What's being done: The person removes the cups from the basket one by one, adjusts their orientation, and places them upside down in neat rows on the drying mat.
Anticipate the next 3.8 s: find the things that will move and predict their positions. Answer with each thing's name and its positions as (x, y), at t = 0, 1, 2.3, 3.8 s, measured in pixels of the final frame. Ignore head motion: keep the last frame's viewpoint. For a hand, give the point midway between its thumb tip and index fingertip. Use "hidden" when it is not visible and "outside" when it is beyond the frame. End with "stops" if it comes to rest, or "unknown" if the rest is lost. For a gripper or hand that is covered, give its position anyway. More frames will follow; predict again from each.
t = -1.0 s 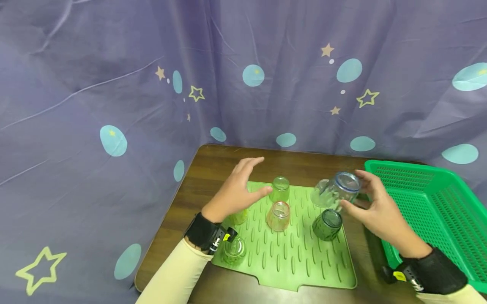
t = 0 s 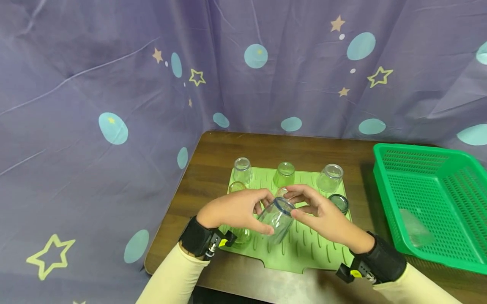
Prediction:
light blue faceted glass: (276, 220) (284, 239) (285, 245) (285, 245)
left hand: (279, 222) (273, 168) (258, 149) unknown
right hand: (293, 203) (289, 236) (333, 150) (327, 166)

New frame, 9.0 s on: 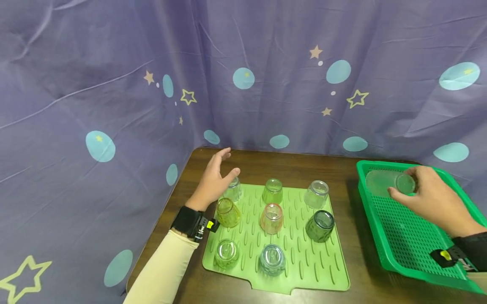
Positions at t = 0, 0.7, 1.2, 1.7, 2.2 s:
frosted glass: (390, 183) (302, 197) (272, 206) (262, 210) (271, 229)
left hand: (238, 158) (274, 190) (277, 206) (269, 210) (275, 224)
right hand: (402, 185) (316, 195) (288, 203) (285, 205) (290, 224)

